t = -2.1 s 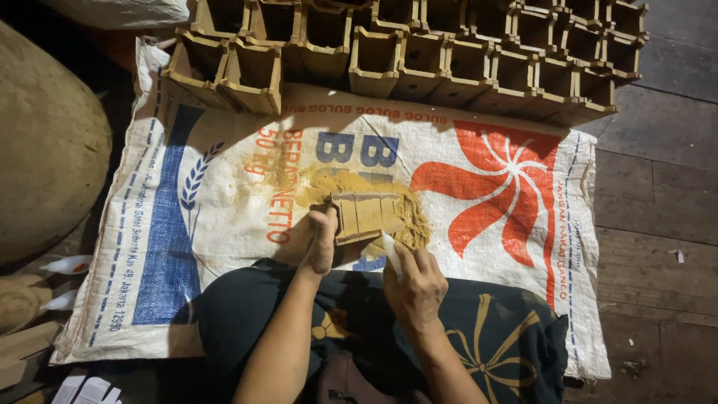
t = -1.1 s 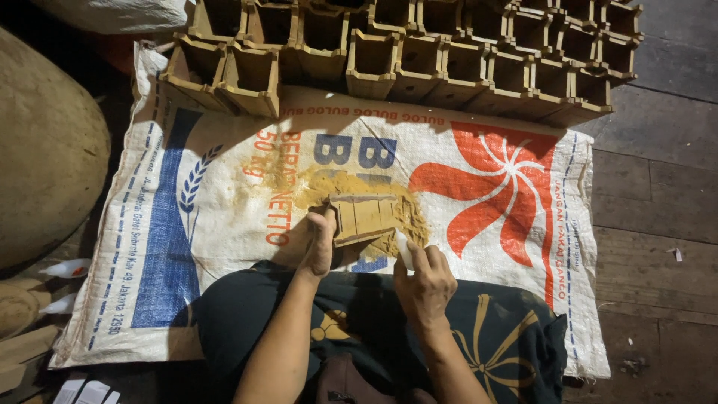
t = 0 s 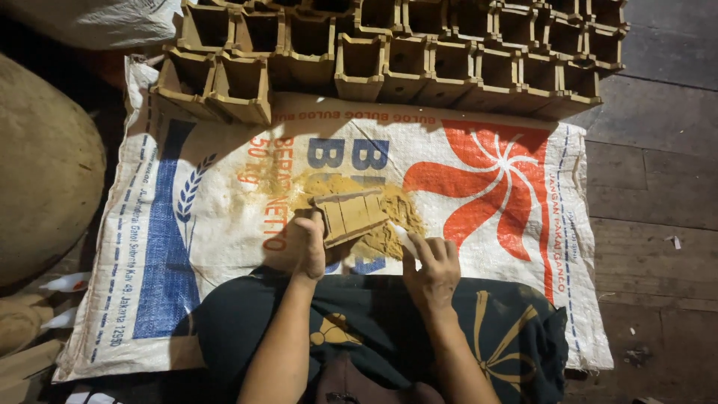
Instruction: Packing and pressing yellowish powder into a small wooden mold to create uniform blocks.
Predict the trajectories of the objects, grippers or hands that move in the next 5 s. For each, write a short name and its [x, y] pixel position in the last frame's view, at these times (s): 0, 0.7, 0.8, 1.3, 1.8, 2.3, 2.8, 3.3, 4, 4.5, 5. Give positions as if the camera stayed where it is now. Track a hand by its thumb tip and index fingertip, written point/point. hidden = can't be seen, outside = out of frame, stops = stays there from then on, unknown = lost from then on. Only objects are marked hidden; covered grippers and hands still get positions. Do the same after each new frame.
small grooved wooden box mold: [351, 215] [353, 217] [352, 217] [340, 211] [318, 202] [362, 240] [368, 240] [326, 212] [351, 224] [354, 224] [359, 225]
small white glue bottle: [409, 245] [420, 242] [449, 248] [454, 238] stops
left hand: [315, 222]/[326, 202] [319, 214]/[341, 201] [302, 219]/[329, 193] [305, 223]/[320, 192] [266, 224]/[292, 202] [284, 212]/[329, 217] [323, 224]/[341, 239] [289, 212]/[280, 210] [331, 212]/[334, 223] [333, 214]/[342, 222] [334, 217]/[348, 218]
right hand: [408, 245]/[408, 233] [417, 248]/[423, 235] [436, 238]/[448, 229] [448, 247]/[469, 226] [433, 238]/[447, 221] [386, 251]/[393, 243] [413, 231]/[402, 250] [391, 245]/[393, 230] [379, 243]/[385, 234] [385, 242]/[390, 233] [386, 246]/[393, 238]

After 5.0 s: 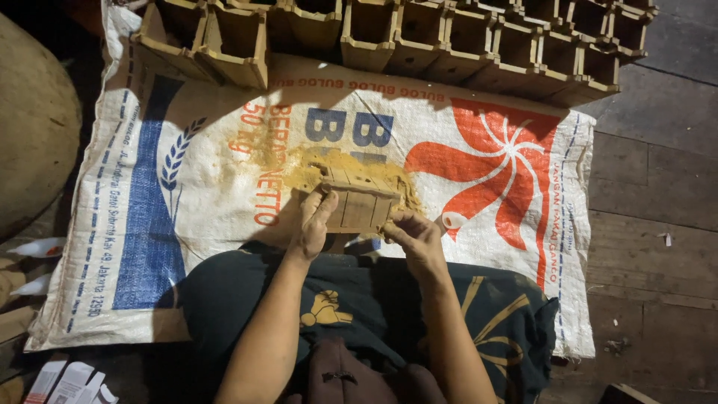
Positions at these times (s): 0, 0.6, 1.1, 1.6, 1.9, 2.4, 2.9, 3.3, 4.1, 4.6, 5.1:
left hand: [332, 195]/[346, 197] [339, 193]/[349, 199] [336, 194]/[347, 199] [330, 185]/[337, 174] [328, 189]/[334, 177] [332, 194]/[339, 185] [332, 193]/[340, 183] [332, 193]/[337, 186] [339, 181]/[338, 222] [322, 192]/[332, 187] [328, 192]/[347, 210]
right hand: [384, 228]/[392, 220] [375, 233]/[392, 218] [388, 220]/[398, 214] [395, 222]/[400, 220] [374, 228]/[377, 227] [373, 231]/[400, 213] [379, 230]/[402, 213] [375, 229]/[403, 212] [364, 228]/[402, 209] [396, 234]/[400, 230] [364, 231]/[369, 228]

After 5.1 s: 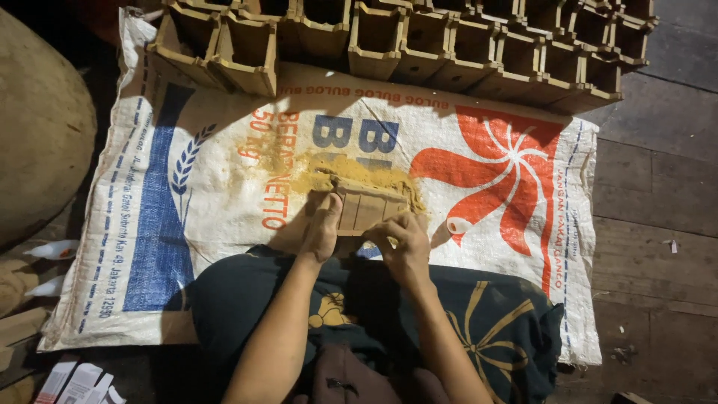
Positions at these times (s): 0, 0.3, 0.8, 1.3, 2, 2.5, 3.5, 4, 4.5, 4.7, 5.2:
left hand: [331, 195]/[350, 212] [335, 200]/[339, 195] [334, 195]/[345, 193] [337, 192]/[348, 186] [330, 187]/[335, 175] [332, 182]/[338, 176] [347, 193]/[359, 182] [346, 196]/[358, 187] [328, 194]/[342, 187] [330, 191]/[344, 183] [342, 193]/[359, 186]
right hand: [368, 234]/[372, 231] [366, 235]/[409, 208] [366, 234]/[411, 202] [361, 231]/[408, 200] [406, 225]/[410, 219] [400, 221]/[402, 222] [361, 225]/[381, 216] [370, 213]/[384, 214] [406, 233]/[409, 230] [413, 220]/[417, 227] [353, 227]/[362, 228]

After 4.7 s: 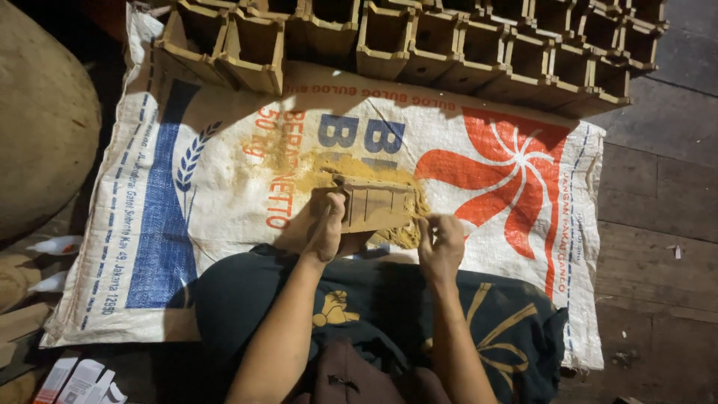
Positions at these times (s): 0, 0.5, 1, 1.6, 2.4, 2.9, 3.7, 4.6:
left hand: [335, 191]/[349, 184] [348, 193]/[364, 187] [331, 196]/[345, 186] [331, 194]/[350, 179] [342, 200]/[361, 187] [340, 202]/[360, 190] [343, 196]/[364, 183] [335, 196]/[355, 180]
right hand: [418, 222]/[421, 229] [358, 228]/[366, 229] [413, 216]/[414, 214] [395, 225]/[402, 228] [363, 229]/[384, 222] [378, 224]/[388, 220] [386, 216]/[392, 220] [374, 231]/[377, 230]

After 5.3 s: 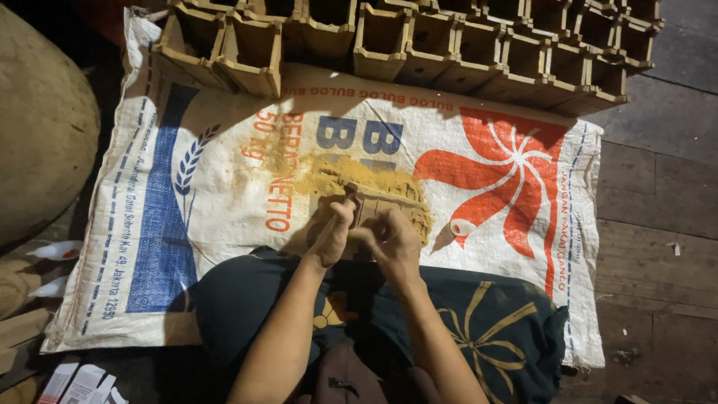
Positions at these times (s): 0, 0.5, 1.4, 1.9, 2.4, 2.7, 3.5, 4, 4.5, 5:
small grooved wooden box mold: [380, 218] [380, 217] [369, 208] [374, 210] [375, 211] [367, 208] [379, 214] stops
left hand: [338, 195]/[368, 179] [334, 198]/[361, 182] [315, 202]/[339, 185] [324, 194]/[355, 172] [330, 194]/[358, 172] [319, 200]/[343, 181] [332, 191]/[362, 171] [335, 192]/[360, 173] [334, 194]/[356, 178] [329, 201]/[352, 184]
right hand: [359, 228]/[372, 227] [366, 222]/[376, 229] [413, 230]/[420, 234] [401, 233]/[411, 225] [402, 233]/[414, 222] [406, 237]/[407, 230] [381, 241]/[401, 224] [394, 233]/[413, 222] [388, 234]/[412, 217] [410, 227]/[423, 218]

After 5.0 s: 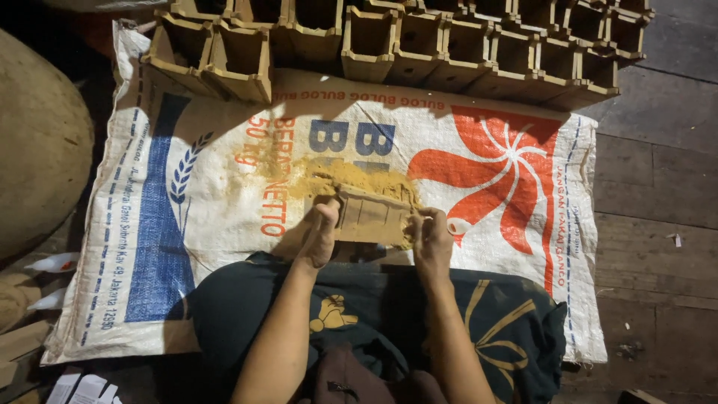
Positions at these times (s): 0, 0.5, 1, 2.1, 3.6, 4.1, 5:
left hand: [321, 203]/[344, 185] [320, 199]/[341, 181] [323, 194]/[350, 175] [332, 195]/[355, 175] [332, 196]/[359, 174] [334, 200]/[356, 180] [311, 206]/[333, 186]
right hand: [403, 226]/[417, 216] [405, 229]/[414, 231] [373, 240]/[406, 218] [382, 225]/[405, 212] [364, 226]/[385, 225] [371, 223]/[388, 219] [460, 237]/[498, 237]

